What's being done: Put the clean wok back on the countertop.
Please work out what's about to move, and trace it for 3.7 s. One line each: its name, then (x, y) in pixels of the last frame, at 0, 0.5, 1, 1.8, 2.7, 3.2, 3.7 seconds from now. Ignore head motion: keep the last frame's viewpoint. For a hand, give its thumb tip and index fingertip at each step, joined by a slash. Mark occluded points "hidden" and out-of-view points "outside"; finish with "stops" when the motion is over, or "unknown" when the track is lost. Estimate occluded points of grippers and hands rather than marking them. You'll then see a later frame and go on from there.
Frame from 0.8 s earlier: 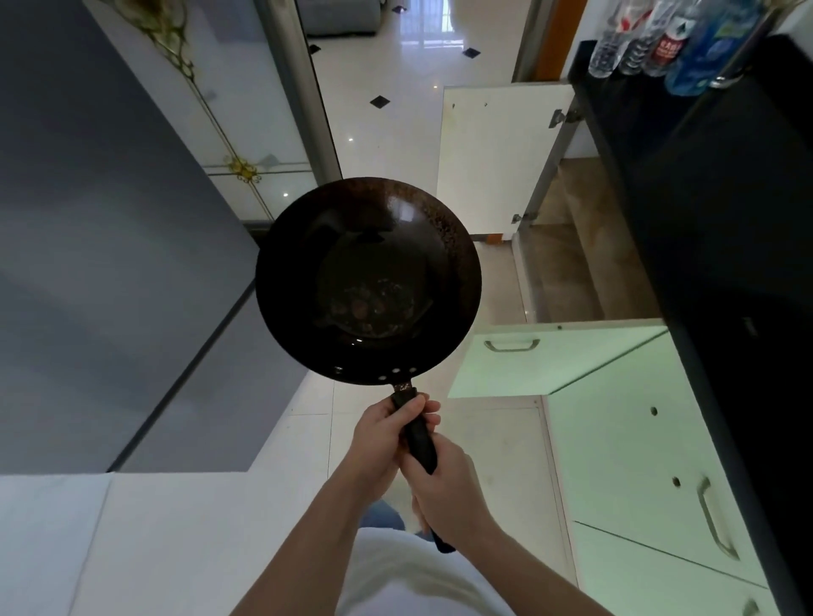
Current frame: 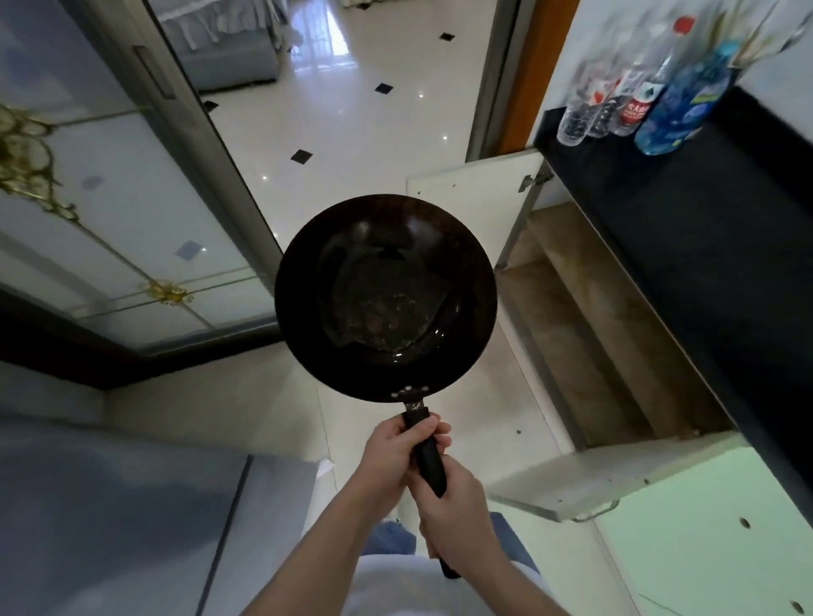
dark wok with black handle: (386, 300) (515, 243) (699, 217) outside outside stops
left hand: (434, 425)/(443, 428) (518, 356)/(521, 369) (656, 309)/(658, 315) (736, 281)/(737, 287) (750, 247)/(746, 255) (751, 247)/(746, 262) (757, 246)/(749, 257)
right hand: (407, 472)/(411, 485) (479, 383)/(478, 384) (599, 321)/(602, 319) (690, 266)/(678, 278) (712, 231)/(699, 238) (716, 229)/(704, 231) (716, 232)/(699, 240)

